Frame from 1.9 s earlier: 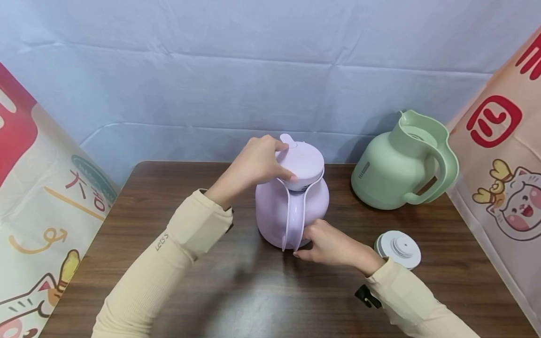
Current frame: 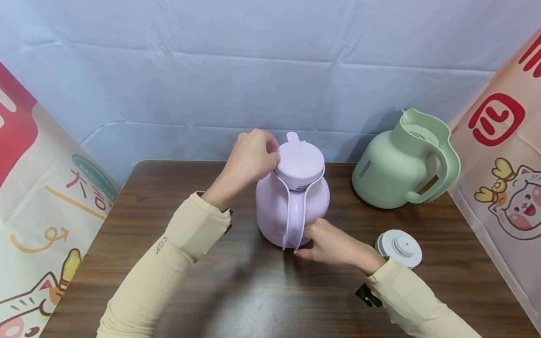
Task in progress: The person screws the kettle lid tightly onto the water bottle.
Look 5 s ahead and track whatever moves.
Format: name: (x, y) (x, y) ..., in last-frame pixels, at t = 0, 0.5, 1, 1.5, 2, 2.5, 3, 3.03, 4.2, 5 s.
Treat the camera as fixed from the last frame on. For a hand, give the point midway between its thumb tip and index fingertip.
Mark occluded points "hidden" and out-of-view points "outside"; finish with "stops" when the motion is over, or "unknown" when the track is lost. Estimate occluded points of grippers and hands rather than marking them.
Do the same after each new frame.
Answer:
left hand: (282, 154) (283, 142) (282, 144) (280, 143) (285, 144) stops

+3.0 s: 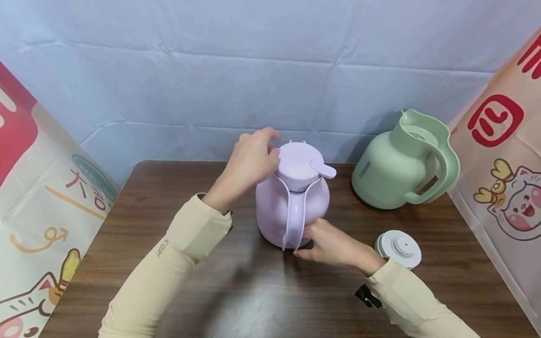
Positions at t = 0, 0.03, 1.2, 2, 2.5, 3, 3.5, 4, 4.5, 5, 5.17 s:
left hand: (285, 144) (284, 144) (282, 147) (284, 147) (280, 151) (281, 148) (280, 146) (276, 152) (283, 149) stops

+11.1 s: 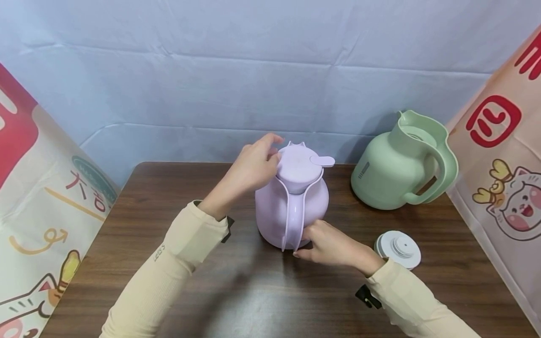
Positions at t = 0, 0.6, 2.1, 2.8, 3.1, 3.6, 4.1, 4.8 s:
left hand: (288, 147) (286, 148) (289, 148) (288, 148) (285, 149) (285, 150) (284, 156) (283, 164)

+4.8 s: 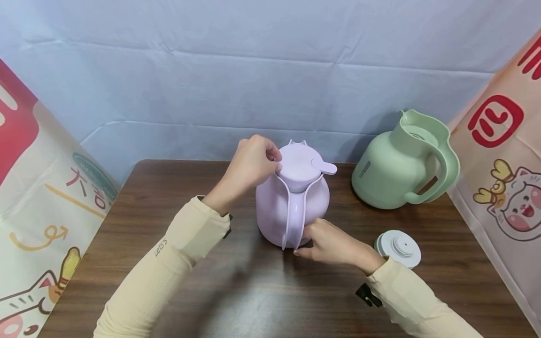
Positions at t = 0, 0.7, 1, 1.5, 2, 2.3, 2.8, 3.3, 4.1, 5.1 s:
left hand: (285, 164) (287, 165) (288, 165) (289, 166) (285, 169) (283, 168) (295, 173) (294, 168) (292, 175) (290, 166)

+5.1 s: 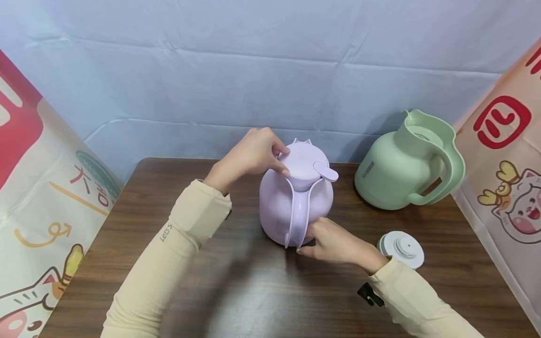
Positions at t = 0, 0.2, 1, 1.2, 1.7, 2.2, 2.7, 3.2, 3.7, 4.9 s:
left hand: (294, 166) (289, 171) (297, 172) (297, 170) (298, 172) (300, 172) (301, 165) (287, 157) (270, 173) (271, 218)

